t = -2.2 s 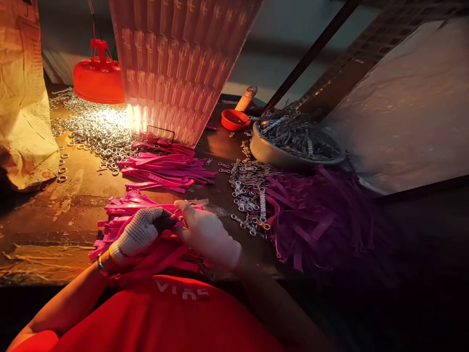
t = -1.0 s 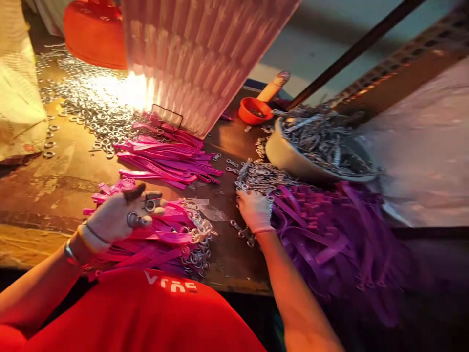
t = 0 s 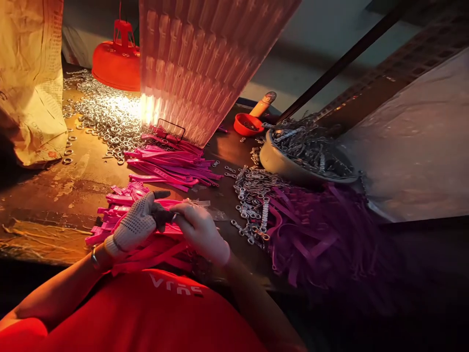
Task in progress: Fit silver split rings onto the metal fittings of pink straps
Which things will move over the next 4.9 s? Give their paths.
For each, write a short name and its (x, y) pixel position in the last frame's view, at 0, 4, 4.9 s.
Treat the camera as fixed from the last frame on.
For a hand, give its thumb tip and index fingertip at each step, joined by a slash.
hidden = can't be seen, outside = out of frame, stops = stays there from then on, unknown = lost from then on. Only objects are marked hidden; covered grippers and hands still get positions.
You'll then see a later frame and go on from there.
right hand: (175, 215)/(167, 214) (235, 188)/(238, 190) (173, 199)/(170, 194)

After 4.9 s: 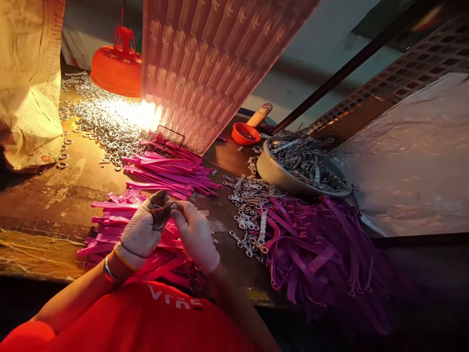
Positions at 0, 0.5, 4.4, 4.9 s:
small silver metal fitting: (173, 205) (179, 216) hidden hidden
left hand: (169, 212)/(164, 191) (175, 224)/(176, 222) unknown
right hand: (173, 212)/(170, 206) (178, 229)/(180, 236) unknown

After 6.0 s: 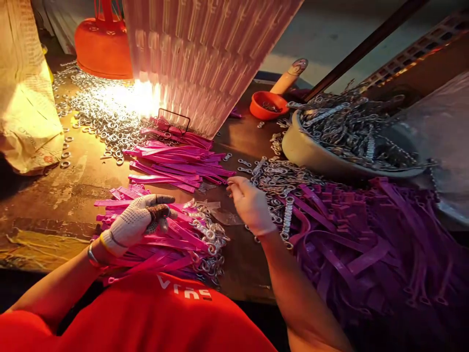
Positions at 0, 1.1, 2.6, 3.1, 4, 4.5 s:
small silver metal fitting: (229, 188) (179, 217) hidden hidden hidden hidden
left hand: (171, 208)/(174, 201) (172, 229)/(166, 204) (132, 150)/(135, 148) (187, 206)/(187, 213) (181, 221)/(184, 228) (185, 213)/(185, 217)
right hand: (231, 186)/(225, 180) (179, 224)/(178, 209) (225, 214)/(218, 208) (200, 214)/(191, 202) (205, 215)/(199, 208) (200, 210)/(194, 204)

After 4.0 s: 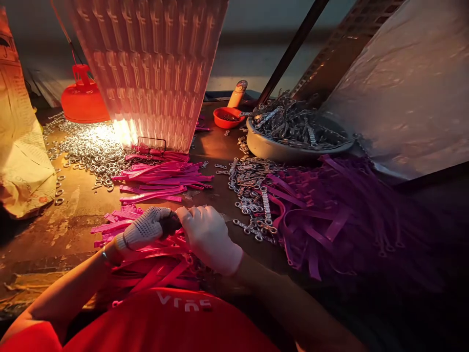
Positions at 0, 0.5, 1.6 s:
left hand: (170, 229)/(173, 234) (173, 222)/(175, 226) (163, 227)/(164, 232)
right hand: (187, 218)/(181, 214) (185, 216)/(179, 212) (177, 218)/(172, 215)

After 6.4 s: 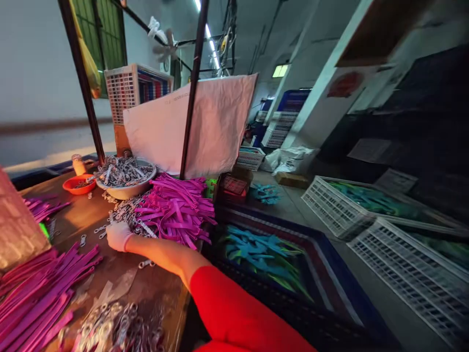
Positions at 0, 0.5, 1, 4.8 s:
right hand: (111, 238)/(113, 236) (116, 229)/(115, 223) (119, 263)/(119, 264) unknown

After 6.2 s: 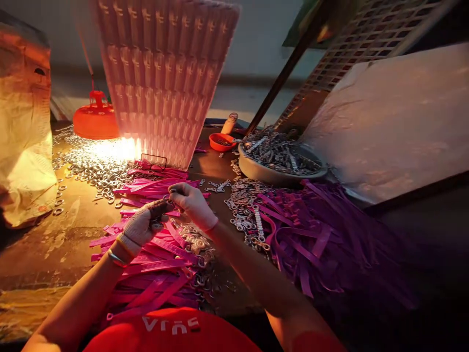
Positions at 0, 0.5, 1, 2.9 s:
bunch of silver split rings: (156, 221) (159, 226) (162, 232) hidden
small silver metal fitting: (168, 198) (172, 202) (177, 206) hidden

